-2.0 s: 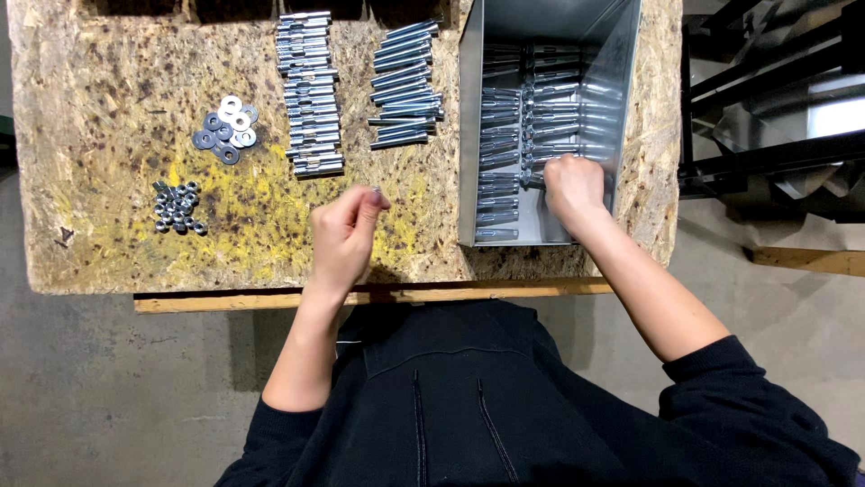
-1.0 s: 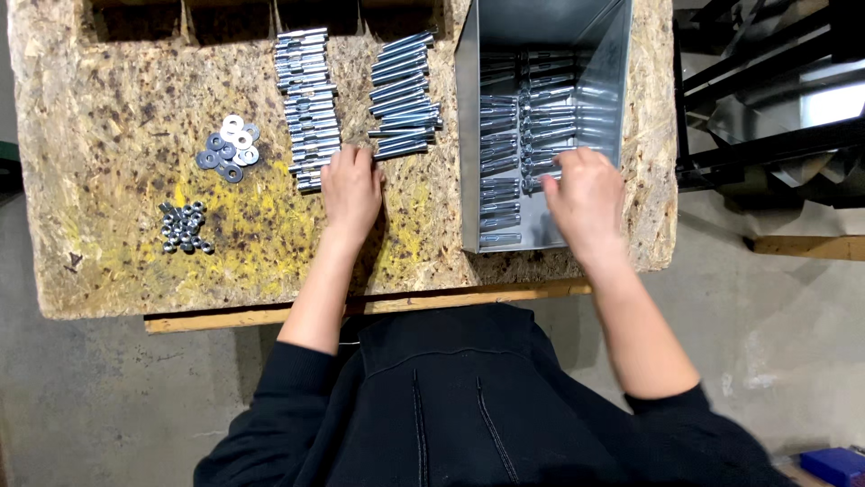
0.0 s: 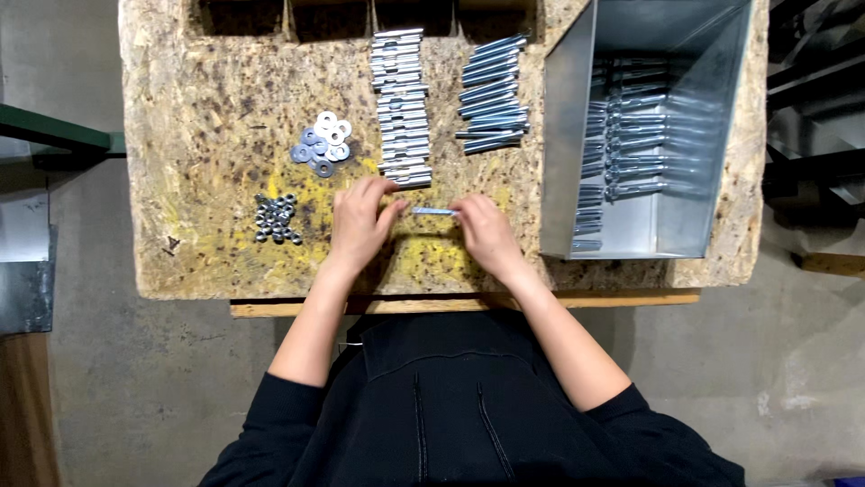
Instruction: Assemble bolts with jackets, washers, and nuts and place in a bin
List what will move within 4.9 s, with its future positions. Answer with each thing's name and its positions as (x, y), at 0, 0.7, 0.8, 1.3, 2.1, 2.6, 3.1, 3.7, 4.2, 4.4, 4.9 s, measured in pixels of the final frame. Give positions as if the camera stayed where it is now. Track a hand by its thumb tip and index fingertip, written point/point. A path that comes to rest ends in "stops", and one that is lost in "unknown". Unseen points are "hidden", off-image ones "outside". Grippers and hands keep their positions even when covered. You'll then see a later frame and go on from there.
silver threaded bolt: (435, 211) (440, 187) (424, 184) (362, 190) (365, 178) (356, 187) (359, 191) (351, 193) (354, 194) (355, 196) (361, 192)
silver metal jacket sleeve: (409, 184) (379, 180) (357, 179) (327, 185) (339, 168) (326, 181) (330, 186) (322, 189) (316, 189) (320, 191) (327, 188)
flat silver washer: hidden hidden hidden hidden (325, 162) (341, 182) (343, 187) (335, 190) (332, 194) (334, 198) (338, 191)
small steel hex nut: hidden hidden hidden hidden hidden hidden hidden (305, 192) (329, 193) (332, 197) (330, 190)
left hand: (408, 206)/(399, 195) (377, 195)/(371, 188) (361, 193)/(355, 186) (350, 190)/(347, 180) (324, 164)/(322, 159) (261, 180)/(256, 171) (262, 194)/(254, 193) (305, 194)/(295, 182) (326, 188)/(329, 200) (322, 187)/(336, 203) (327, 189)/(331, 186)
right hand: (452, 218)/(449, 213) (461, 199)/(452, 193) (445, 193)/(437, 187) (380, 195)/(368, 183) (384, 183)/(373, 182) (374, 191)/(365, 195) (379, 193)/(367, 194) (370, 198)/(361, 195) (368, 194)/(361, 187) (367, 197)/(363, 189) (380, 198)/(373, 194)

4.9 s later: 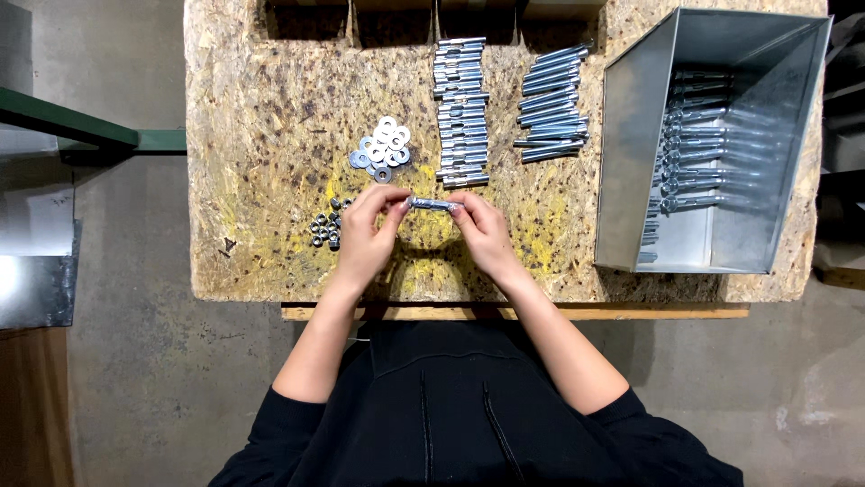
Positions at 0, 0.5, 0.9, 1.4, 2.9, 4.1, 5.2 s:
silver threaded bolt: (432, 204) (436, 208) (469, 211) (544, 231) (676, 217) (682, 218) (688, 217)
silver metal jacket sleeve: (431, 204) (435, 208) (469, 211) (543, 231) (673, 216) (679, 218) (687, 217)
flat silver washer: (411, 203) (414, 206) (451, 212) (533, 235) (661, 219) (669, 219) (719, 229)
small steel hex nut: (407, 203) (410, 206) (447, 212) (527, 235) (656, 219) (663, 219) (712, 230)
silver threaded bolt: (550, 156) (550, 156) (550, 156) (550, 156) (550, 156) (550, 156) (552, 173)
left hand: (405, 201)/(408, 199) (410, 199)/(412, 196) (450, 210)/(447, 219) (537, 240)/(539, 230) (607, 237)/(589, 258) (587, 234)/(571, 259) (541, 185)/(534, 170)
right hand: (449, 210)/(441, 207) (459, 211)/(447, 208) (494, 214)/(481, 211) (578, 235)/(564, 232) (699, 222)/(698, 225) (717, 220)/(715, 219) (593, 237)/(594, 239)

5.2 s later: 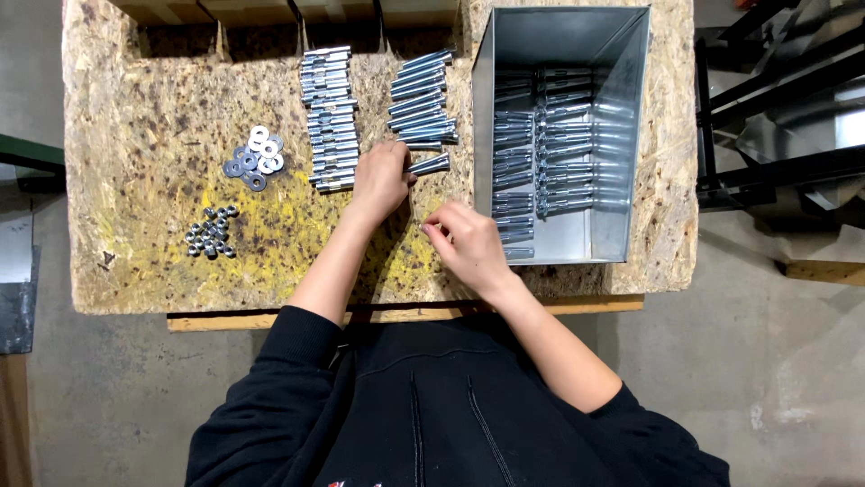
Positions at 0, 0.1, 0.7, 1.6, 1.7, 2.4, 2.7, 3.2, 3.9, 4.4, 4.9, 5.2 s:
silver threaded bolt: (427, 168) (427, 164) (373, 199) (380, 210) (385, 204) (335, 192) (343, 191) (347, 188) (328, 192) (317, 203) stops
silver metal jacket sleeve: (337, 188) (337, 188) (337, 188) (335, 196) (330, 205) (335, 193) (348, 191) (351, 189) (333, 192) (322, 203) stops
flat silver washer: hidden hidden hidden hidden hidden hidden hidden (242, 165) (302, 186) (304, 203) stops
small steel hex nut: hidden hidden hidden hidden hidden hidden hidden hidden hidden hidden (247, 197) (292, 205)
left hand: (415, 180)/(404, 165) (414, 177)/(405, 165) (361, 203)/(353, 197) (328, 212)/(313, 204) (325, 219)/(312, 209) (331, 198)/(321, 186) (268, 164)/(256, 154) (243, 171)/(238, 163) (298, 195)/(305, 182) (245, 205)/(241, 189) (251, 199)/(246, 194) (297, 210)/(292, 204)
right hand: (426, 224)/(426, 226) (422, 228)/(422, 229) (397, 195)/(400, 179) (410, 212)/(403, 207) (416, 206)/(410, 200) (364, 189)/(354, 183) (367, 191)/(356, 189) (371, 189)/(361, 187) (358, 193)/(348, 191) (341, 204)/(331, 200) (339, 206)/(329, 203) (346, 201)/(335, 196)

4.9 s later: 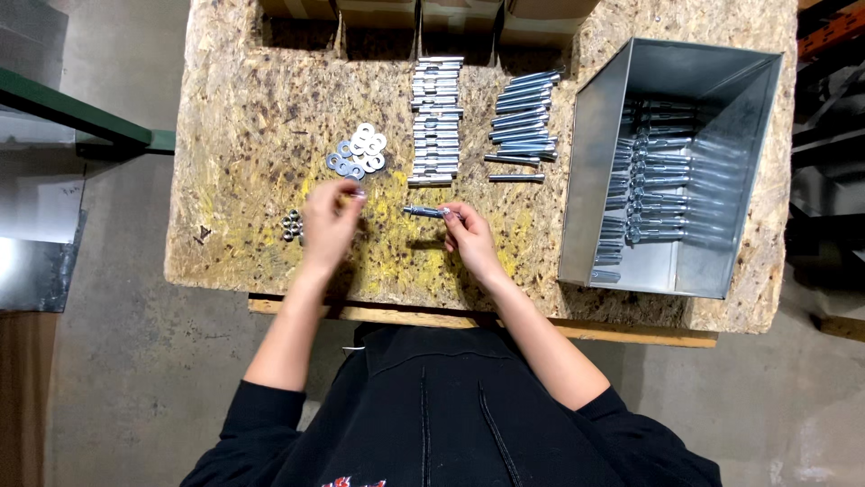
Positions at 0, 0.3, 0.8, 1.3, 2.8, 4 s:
silver threaded bolt: (427, 211) (436, 209) (444, 209) (444, 214) stops
silver metal jacket sleeve: (427, 211) (435, 209) (443, 209) (443, 214) stops
flat silver washer: (409, 210) (416, 208) (424, 209) (426, 213) stops
small steel hex nut: (359, 193) (409, 208) (418, 209) (423, 213) stops
left hand: (363, 196)/(359, 191) (414, 213)/(410, 206) (420, 207)/(418, 208) (429, 217)/(432, 209) (431, 219)/(434, 208) (429, 211)/(430, 225)
right hand: (449, 214)/(438, 209) (460, 210)/(449, 203) (464, 209)/(456, 205) (465, 214)/(454, 210) stops

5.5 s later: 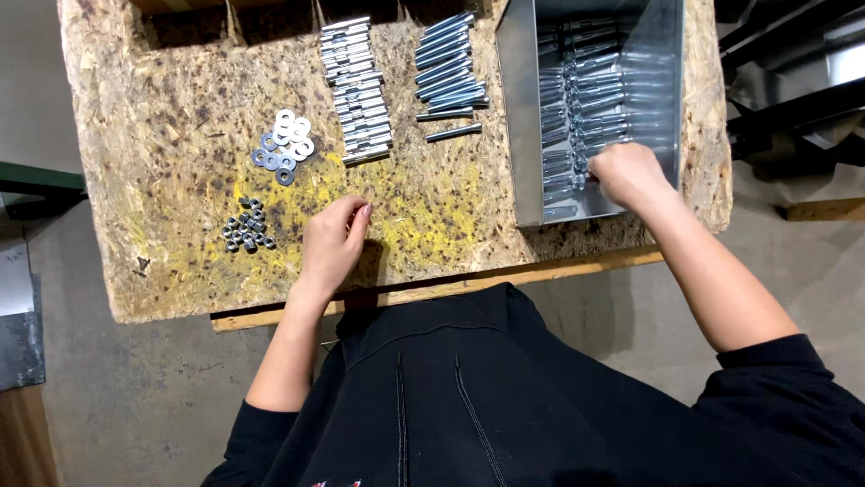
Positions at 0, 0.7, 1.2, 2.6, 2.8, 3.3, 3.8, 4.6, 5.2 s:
silver threaded bolt: (454, 133) (454, 133) (454, 133) (438, 185) (429, 186) (401, 202) (375, 205) stops
silver metal jacket sleeve: (366, 158) (366, 158) (366, 158) (369, 163) (372, 168) (365, 205) stops
flat silver washer: hidden hidden hidden (284, 178) (284, 178) (284, 178) (280, 176) (351, 201) (357, 201)
small steel hex nut: hidden hidden hidden hidden hidden hidden hidden (227, 194) (249, 188)
left hand: (368, 208)/(371, 209) (371, 212)/(373, 214) (396, 188)/(398, 187) (357, 181)/(346, 168) (362, 182)/(351, 175) (358, 206)/(352, 202) (299, 179)/(276, 167) (346, 210)/(345, 205) (244, 195)/(235, 198)
right hand: (606, 172)/(601, 179) (614, 175)/(617, 170) (626, 158)/(625, 159) (451, 195)/(446, 191) (443, 199)/(438, 194) (427, 200)/(419, 192) (394, 205)/(384, 205) stops

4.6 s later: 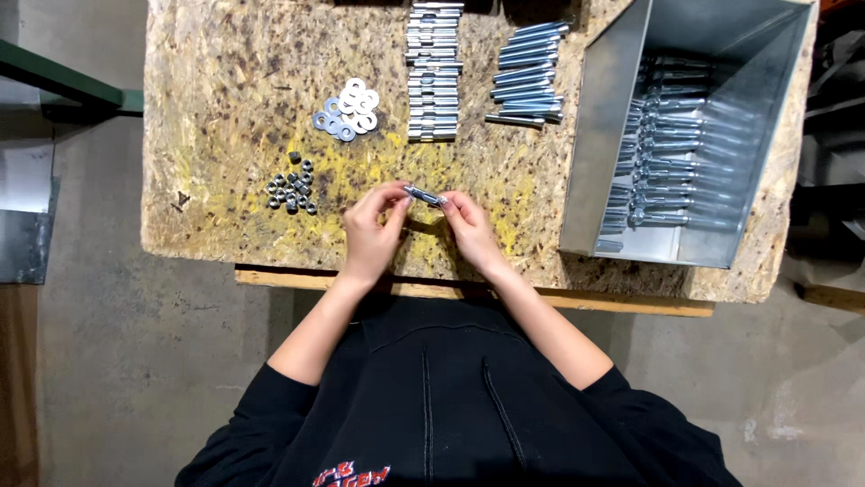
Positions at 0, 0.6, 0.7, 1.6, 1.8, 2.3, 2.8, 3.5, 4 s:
small steel hex nut: (295, 157) (313, 155) (315, 155) (410, 197) (409, 198) (411, 201) (407, 206) (417, 200) (415, 196)
left hand: (405, 199)/(405, 195) (300, 158)/(291, 159) (311, 156)/(307, 156) (418, 196)/(413, 186) (413, 194)/(409, 188) (416, 193)/(415, 206) (401, 186)/(406, 225) (423, 207)/(424, 200) (418, 200)/(423, 192)

